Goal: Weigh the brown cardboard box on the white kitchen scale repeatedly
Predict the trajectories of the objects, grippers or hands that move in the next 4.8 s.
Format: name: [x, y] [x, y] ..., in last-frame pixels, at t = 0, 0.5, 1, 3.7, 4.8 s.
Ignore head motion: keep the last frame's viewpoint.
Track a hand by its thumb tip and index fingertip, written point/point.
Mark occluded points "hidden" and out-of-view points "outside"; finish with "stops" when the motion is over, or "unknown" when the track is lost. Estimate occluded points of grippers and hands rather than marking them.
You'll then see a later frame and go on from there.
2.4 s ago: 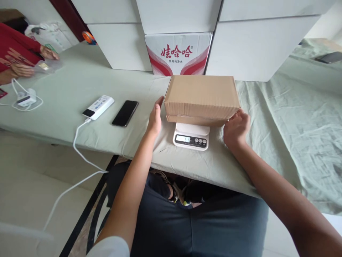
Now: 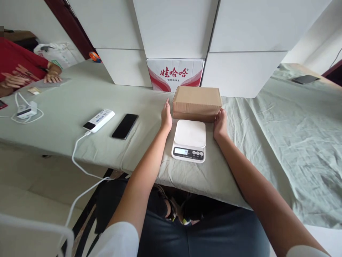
brown cardboard box: [197, 104] [197, 104] [197, 104] [198, 96] [196, 120]
right hand: [222, 109]/[216, 108] [222, 108]/[218, 109] [222, 108]/[217, 109] [218, 113]/[221, 98] [217, 143]/[223, 126]

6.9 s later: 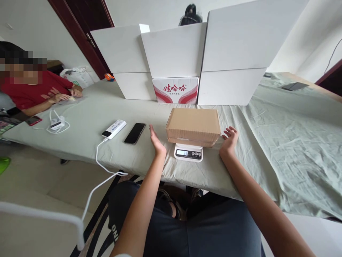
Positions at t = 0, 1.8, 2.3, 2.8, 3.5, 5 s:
left hand: [150, 133]/[149, 125] [167, 129]/[172, 129] [165, 126]/[172, 126] [163, 126]/[172, 123] [157, 123]/[161, 119] [159, 130]/[166, 125]
right hand: [231, 131]/[228, 129] [220, 131]/[215, 131] unknown

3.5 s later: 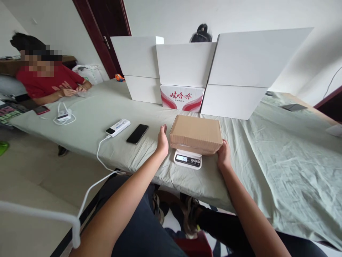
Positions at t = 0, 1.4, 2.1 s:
left hand: [161, 127]/[165, 124] [162, 134]/[169, 129] [165, 137]/[171, 134]

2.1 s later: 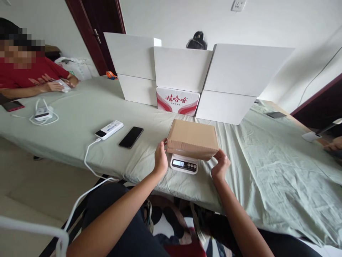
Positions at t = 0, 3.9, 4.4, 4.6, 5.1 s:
brown cardboard box: [192, 139] [195, 127] [196, 138] stops
left hand: [161, 141]/[168, 138] [164, 121]/[172, 125] [163, 138]/[170, 139] stops
right hand: [225, 153]/[214, 148] [214, 145]/[214, 134] [214, 159]/[212, 144] stops

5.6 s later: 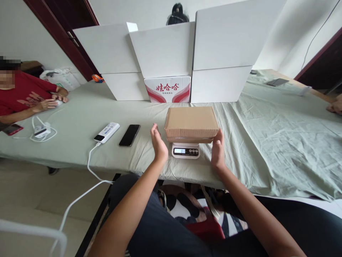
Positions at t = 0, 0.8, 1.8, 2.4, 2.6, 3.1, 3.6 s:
left hand: [153, 129]/[156, 123] [145, 125]/[151, 116] [151, 122]/[157, 112] [152, 121]/[158, 112] [152, 123]/[157, 113] [153, 123]/[159, 116] [162, 120]/[167, 120]
right hand: [219, 139]/[217, 127] [226, 138]/[222, 129] [227, 137]/[220, 130] [226, 137]/[218, 131] [226, 136]/[219, 131] [225, 136]/[216, 131] [222, 137]/[216, 131]

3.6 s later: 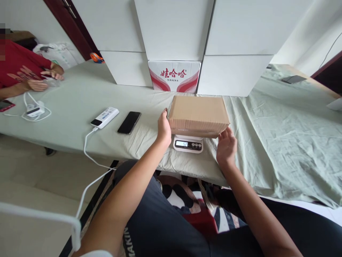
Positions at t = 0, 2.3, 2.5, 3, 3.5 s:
left hand: [166, 109]/[171, 110] [166, 96]/[172, 97] [164, 95]/[169, 95] [169, 95]/[177, 96] [167, 97]/[171, 98]

